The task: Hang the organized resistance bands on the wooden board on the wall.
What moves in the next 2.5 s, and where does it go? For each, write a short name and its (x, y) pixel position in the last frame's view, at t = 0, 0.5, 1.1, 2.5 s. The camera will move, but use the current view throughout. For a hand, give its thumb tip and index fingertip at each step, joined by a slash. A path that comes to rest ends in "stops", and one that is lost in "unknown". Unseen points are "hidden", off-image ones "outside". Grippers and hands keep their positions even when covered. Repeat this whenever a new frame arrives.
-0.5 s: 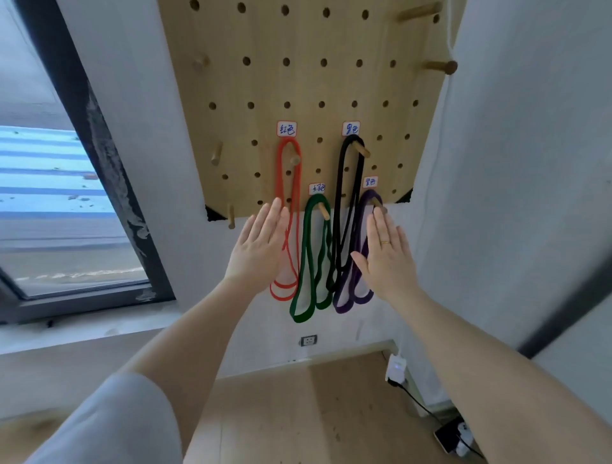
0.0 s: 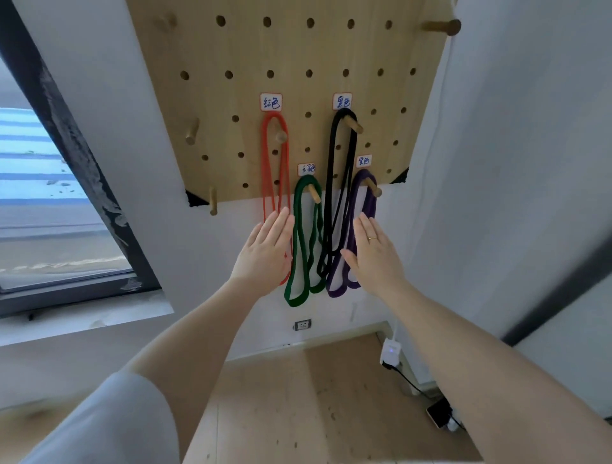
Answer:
left hand: (289, 247)/(291, 209) (311, 251)/(323, 231) (308, 247)/(316, 236) (299, 257)/(309, 242)
right hand: (343, 245)/(356, 213) (332, 230)/(333, 223) (325, 241)/(331, 245) (314, 243)/(319, 241)

